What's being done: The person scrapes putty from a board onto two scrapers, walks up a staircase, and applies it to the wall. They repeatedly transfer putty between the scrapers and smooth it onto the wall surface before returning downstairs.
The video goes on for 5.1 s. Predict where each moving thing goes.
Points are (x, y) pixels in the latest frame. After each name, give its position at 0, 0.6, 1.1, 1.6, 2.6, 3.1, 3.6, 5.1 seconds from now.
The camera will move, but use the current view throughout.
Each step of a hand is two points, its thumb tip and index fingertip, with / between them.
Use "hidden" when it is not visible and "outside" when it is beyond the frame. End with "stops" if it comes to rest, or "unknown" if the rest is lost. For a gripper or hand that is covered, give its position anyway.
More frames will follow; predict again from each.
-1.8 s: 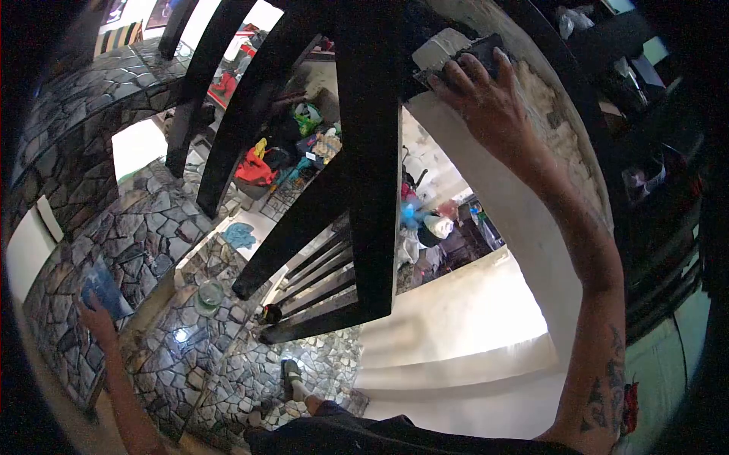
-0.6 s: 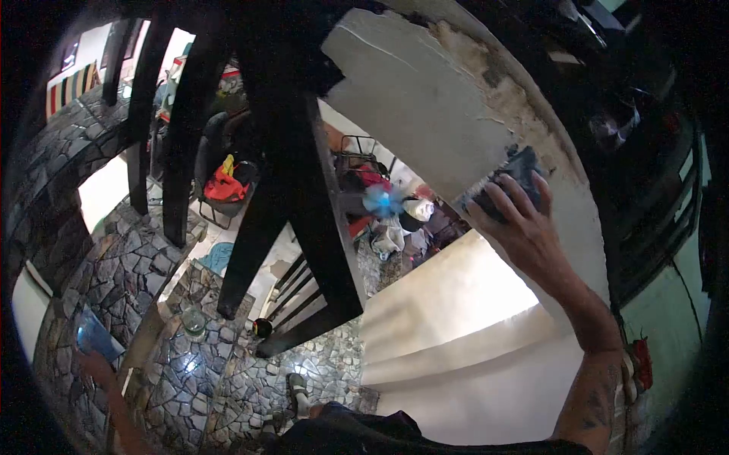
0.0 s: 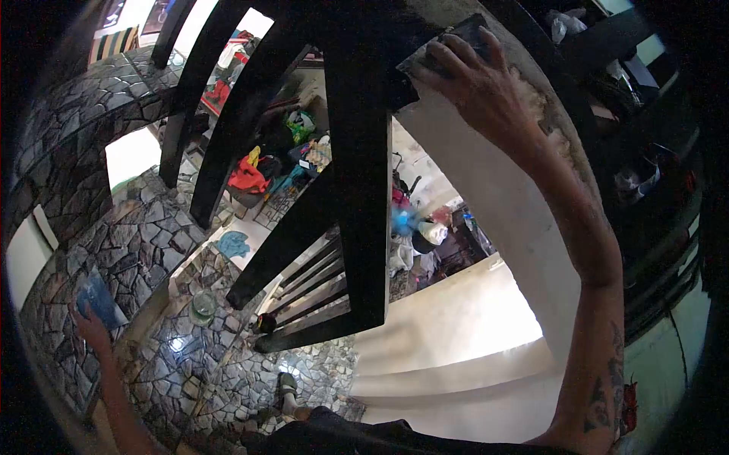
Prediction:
blue metal putty scraper: (99, 299) (97, 299) (100, 300) (100, 301) (99, 300) (99, 302) (100, 301) (474, 356)
dark metal putty scraper: (444, 52) (458, 75) (520, 160) (541, 166) (441, 102) (518, 210) (440, 68) (486, 379)
left hand: (89, 303)/(75, 298) (85, 305)/(72, 302) (86, 301)/(72, 301) (87, 300)/(72, 300) (88, 312)/(79, 296) (86, 302)/(71, 302) (87, 304)/(71, 303) (471, 359)/(471, 330)
right hand: (453, 80)/(415, 68) (464, 108)/(431, 92) (512, 201)/(495, 178) (534, 201)/(505, 177) (440, 138)/(411, 121) (500, 248)/(493, 224) (440, 101)/(421, 83) (475, 397)/(484, 389)

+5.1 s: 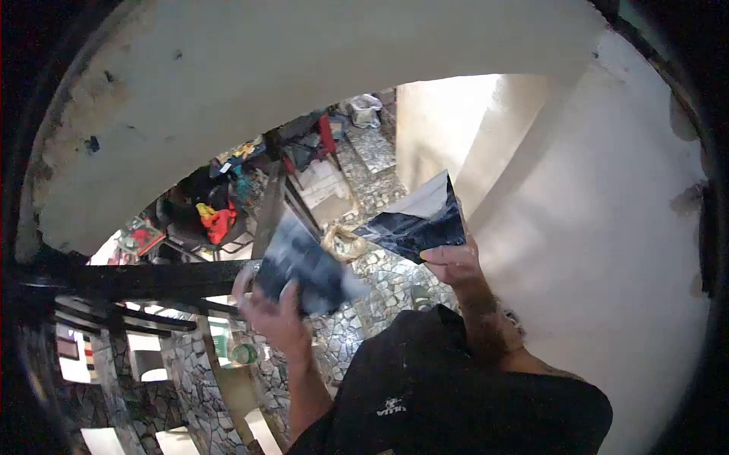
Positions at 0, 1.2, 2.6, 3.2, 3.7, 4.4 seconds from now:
blue metal putty scraper: (305, 268) (389, 201) (346, 293) (209, 418) (212, 421) (217, 417)
dark metal putty scraper: (419, 223) (428, 196) (492, 200) hidden (35, 265) (47, 232)
left hand: (294, 283)/(250, 267) (378, 196)/(373, 189) (340, 296)/(327, 277) (203, 428)/(205, 439) (209, 429)/(212, 438) (215, 425)/(215, 436)
right hand: (425, 259)/(426, 241) (434, 215)/(425, 183) (448, 197)/(440, 185) unknown

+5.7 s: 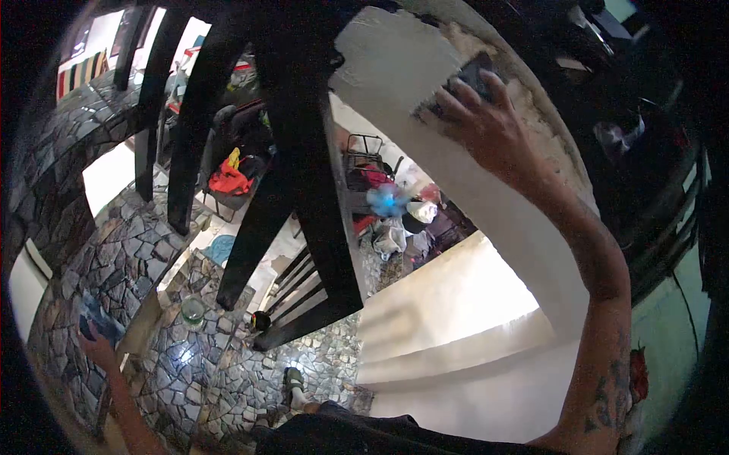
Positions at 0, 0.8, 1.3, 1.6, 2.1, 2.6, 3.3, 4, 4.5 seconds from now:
blue metal putty scraper: (100, 321) (100, 321) (98, 322) (101, 321) (100, 322) (233, 367) (456, 355) (388, 372) (403, 355)
dark metal putty scraper: (458, 88) (364, 43) (403, 82) (483, 146) (542, 243) (461, 342) (471, 382) outside (422, 343)
left hand: (89, 323)/(77, 328) (89, 323)/(76, 322) (94, 326)/(77, 332) (95, 330)/(79, 323) (90, 318)/(75, 326) (241, 356)/(214, 345) (459, 359)/(454, 341) (393, 368)/(385, 365) (403, 352)/(398, 351)
right hand: (462, 132)/(429, 112) (373, 74)/(328, 68) (407, 124)/(374, 106) (477, 187)/(450, 164) (535, 271)/(526, 250) (451, 367)/(463, 346) (460, 394)/(475, 374) outside (425, 353)/(424, 339)

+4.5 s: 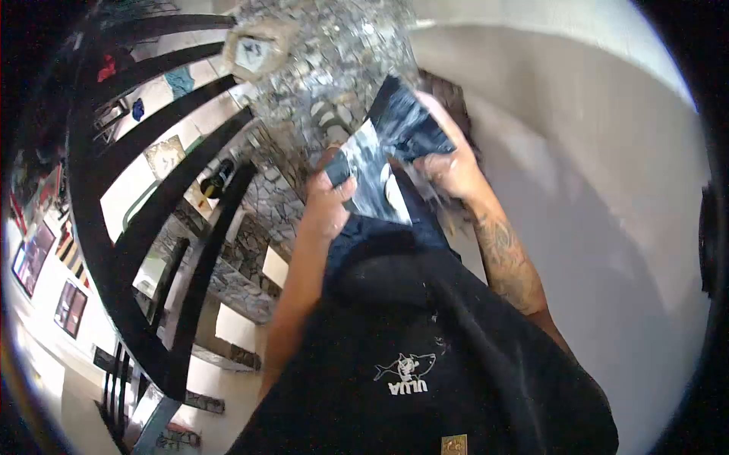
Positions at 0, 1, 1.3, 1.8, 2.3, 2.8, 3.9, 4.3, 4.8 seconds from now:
blue metal putty scraper: (367, 176) (132, 63) (142, 38) outside (133, 6) (135, 48) (116, 137) (116, 140) (126, 192)
dark metal putty scraper: (408, 121) (137, 18) (135, 9) hidden (125, 4) (129, 50) (117, 137) (118, 145) (122, 199)
yellow cloth: (83, 90) (83, 90) (83, 90) (83, 90) (83, 90) (83, 90) (92, 83) (87, 81) (54, 156)
left hand: (354, 179)/(352, 156) (118, 78)/(126, 67) (132, 47)/(135, 41) outside (127, 15)/(131, 14) (135, 51)/(138, 52) (113, 139)/(119, 140) (114, 144)/(121, 144) (126, 191)/(130, 192)

